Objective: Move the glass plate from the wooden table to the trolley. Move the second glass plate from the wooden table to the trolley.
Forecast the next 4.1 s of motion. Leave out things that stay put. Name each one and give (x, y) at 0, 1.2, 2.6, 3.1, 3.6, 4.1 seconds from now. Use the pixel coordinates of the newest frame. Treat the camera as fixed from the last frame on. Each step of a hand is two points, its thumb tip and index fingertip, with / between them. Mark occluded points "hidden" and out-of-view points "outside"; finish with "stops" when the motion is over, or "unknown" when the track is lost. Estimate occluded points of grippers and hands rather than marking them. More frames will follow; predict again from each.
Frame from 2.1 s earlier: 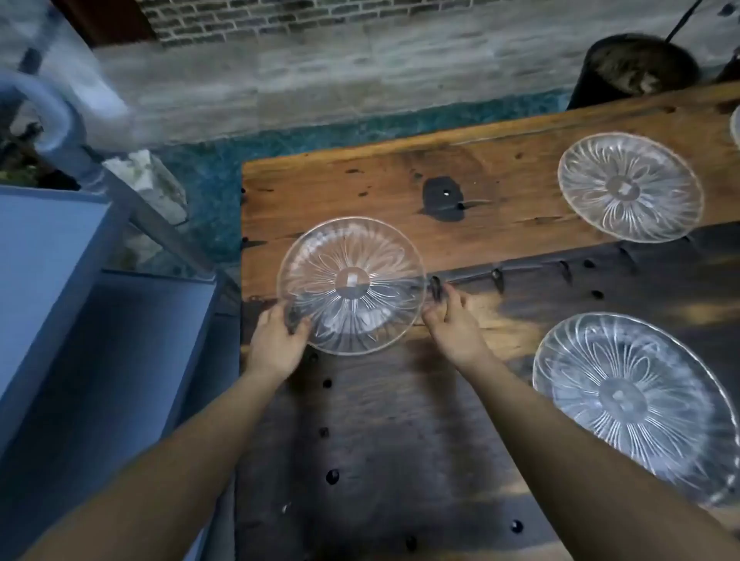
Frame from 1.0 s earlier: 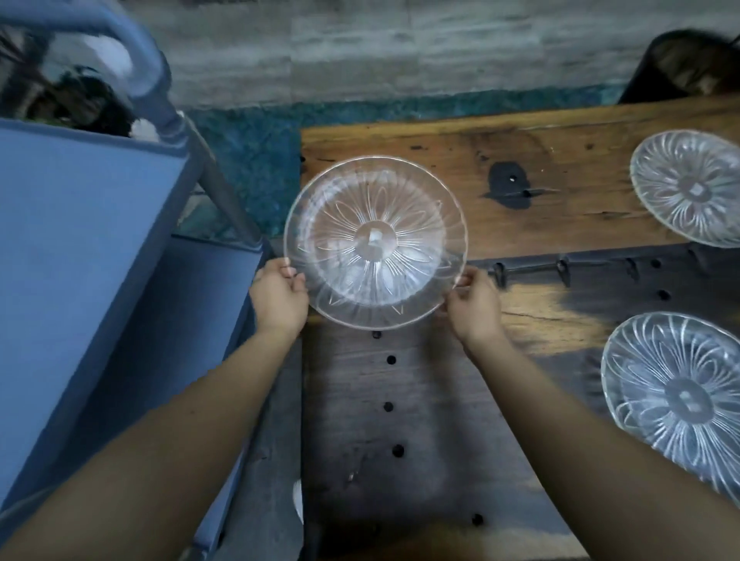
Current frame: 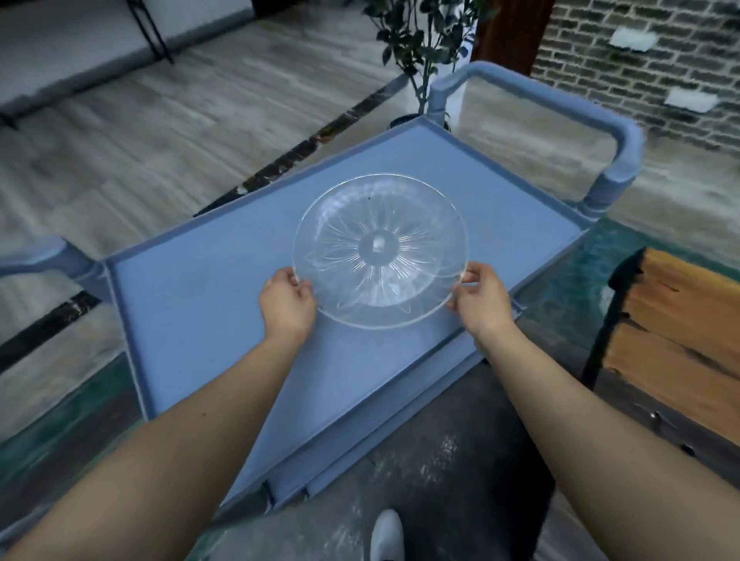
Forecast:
clear patterned glass plate: (380, 250) (336, 252) stops
left hand: (302, 283)/(296, 281) (321, 268)/(301, 251) outside outside outside outside
right hand: (462, 287)/(459, 273) (453, 272)/(465, 254) outside outside outside outside

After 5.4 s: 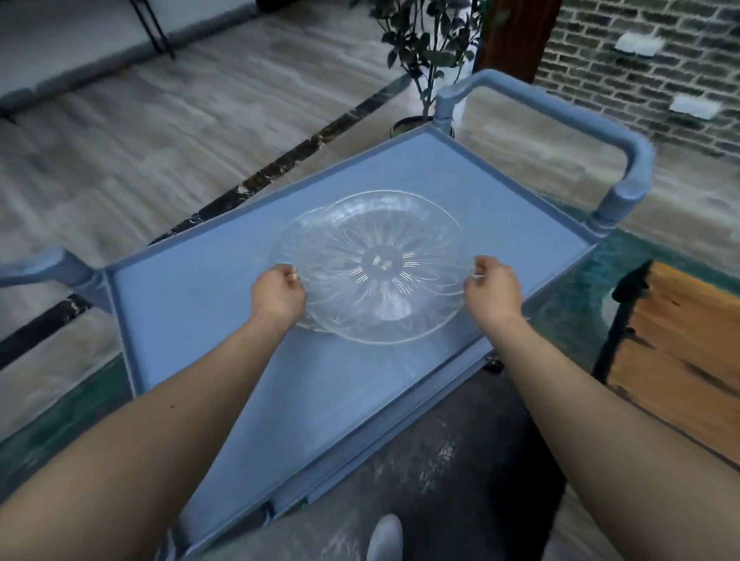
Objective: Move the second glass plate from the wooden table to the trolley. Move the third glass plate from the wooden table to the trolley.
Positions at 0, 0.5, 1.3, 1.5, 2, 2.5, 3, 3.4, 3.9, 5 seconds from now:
clear patterned glass plate: (383, 265) (336, 262) (345, 267) stops
left hand: (291, 280)/(297, 277) (254, 279)/(257, 286) (341, 265)/(335, 247) (424, 278)/(414, 255) (736, 440)/(713, 383) outside outside outside outside outside
right hand: (477, 278)/(478, 264) (423, 270)/(419, 270) (471, 292)/(490, 273) (550, 325)/(576, 302) outside outside outside outside outside outside

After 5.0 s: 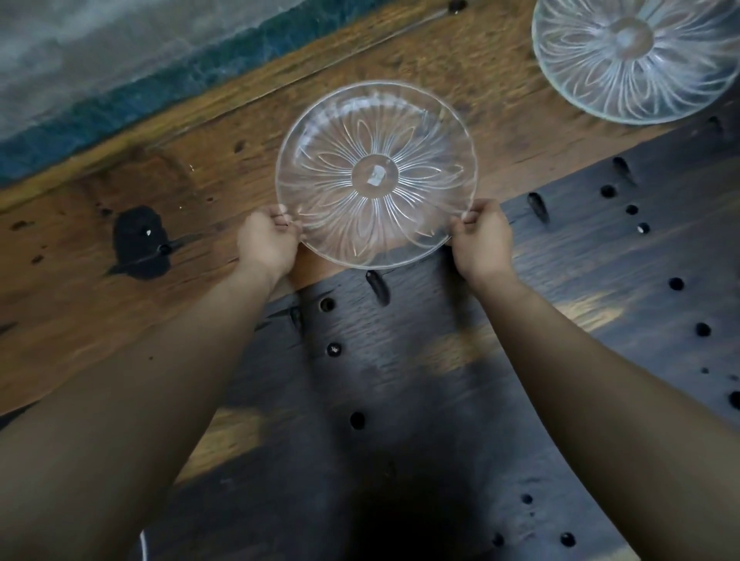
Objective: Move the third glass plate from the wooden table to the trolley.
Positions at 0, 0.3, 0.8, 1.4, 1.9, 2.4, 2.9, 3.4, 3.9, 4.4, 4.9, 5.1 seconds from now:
clear patterned glass plate: (376, 176) (348, 190) (77, 321) outside outside outside outside outside outside outside stops
left hand: (296, 223)/(290, 214) (260, 247)/(255, 241) outside outside outside outside outside outside outside outside outside outside
right hand: (456, 217)/(467, 210) (444, 232)/(454, 225) (226, 331)/(242, 314) outside outside outside outside outside outside outside outside outside

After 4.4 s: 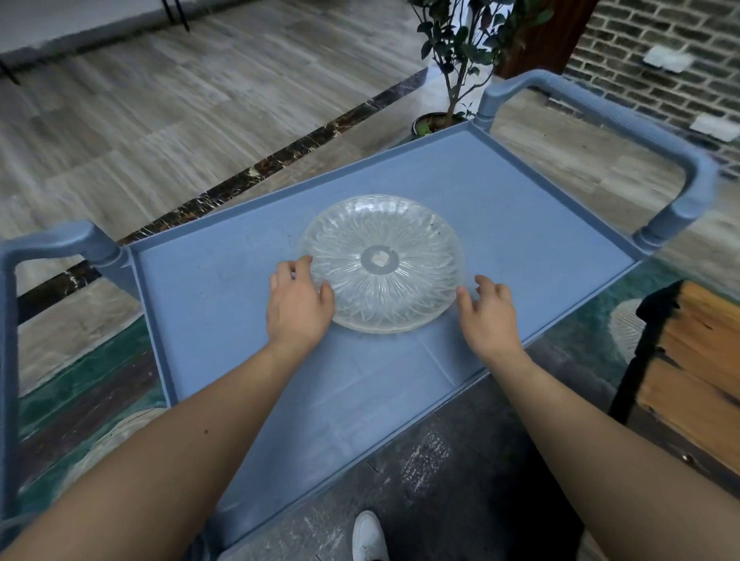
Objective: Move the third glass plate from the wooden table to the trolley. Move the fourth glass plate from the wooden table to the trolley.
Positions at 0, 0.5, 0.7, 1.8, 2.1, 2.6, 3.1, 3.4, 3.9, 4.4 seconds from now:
left hand: (324, 280)/(307, 258) (472, 294)/(457, 259) (561, 320)/(543, 281) outside unknown
right hand: (462, 290)/(478, 279) (626, 330)/(659, 314) outside unknown

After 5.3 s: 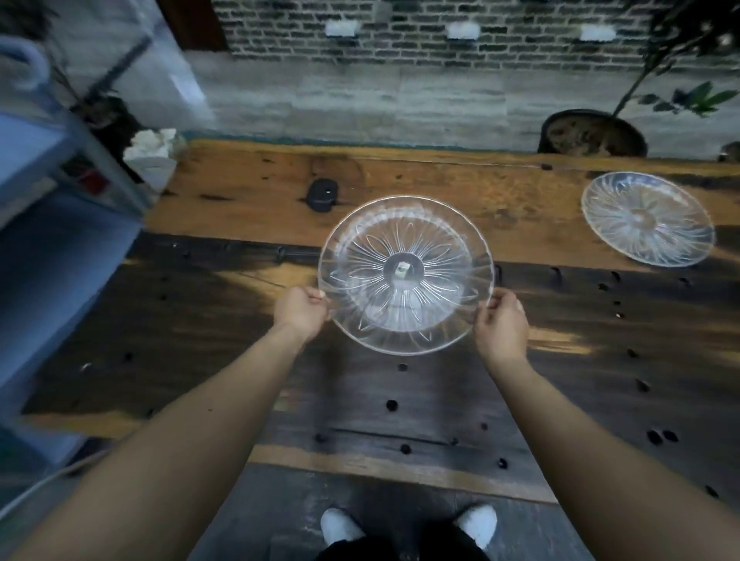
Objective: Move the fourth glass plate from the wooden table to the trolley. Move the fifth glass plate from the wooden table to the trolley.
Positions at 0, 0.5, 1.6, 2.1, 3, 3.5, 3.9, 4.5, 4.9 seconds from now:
clear patterned glass plate: (405, 273) (184, 295) outside outside outside outside outside stops
left hand: (324, 303)/(326, 303) (79, 363)/(84, 363) outside outside outside outside outside outside (52, 245)/(69, 224)
right hand: (487, 303)/(491, 298) (257, 293)/(265, 285) (11, 283)/(22, 277) outside outside outside outside outside/(33, 178) (126, 272)/(170, 250)

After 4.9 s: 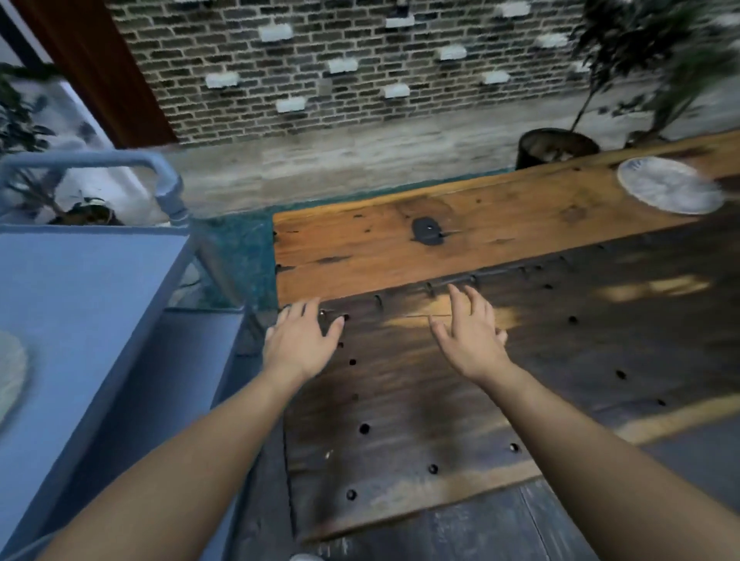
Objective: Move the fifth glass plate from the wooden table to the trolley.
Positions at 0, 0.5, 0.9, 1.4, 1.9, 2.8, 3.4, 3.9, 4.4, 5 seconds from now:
clear patterned glass plate: (669, 185) (669, 185) (669, 185) (669, 185) (669, 185) (669, 185) (670, 181) (667, 159) (609, 185) (500, 286)
left hand: (340, 316)/(318, 298) (571, 331)/(539, 305) (705, 322)/(666, 298) (703, 270)/(666, 263) (692, 216)/(652, 219) (656, 197)/(641, 202) (643, 200)/(646, 196) (652, 188)/(657, 181) (610, 234)/(607, 233) (520, 382)/(520, 384)
right hand: (433, 315)/(451, 287) (663, 363)/(687, 341) outside outside outside (731, 200)/(729, 205) (709, 204)/(714, 208) (713, 188)/(721, 183) (664, 204)/(669, 198) (569, 288)/(565, 278)

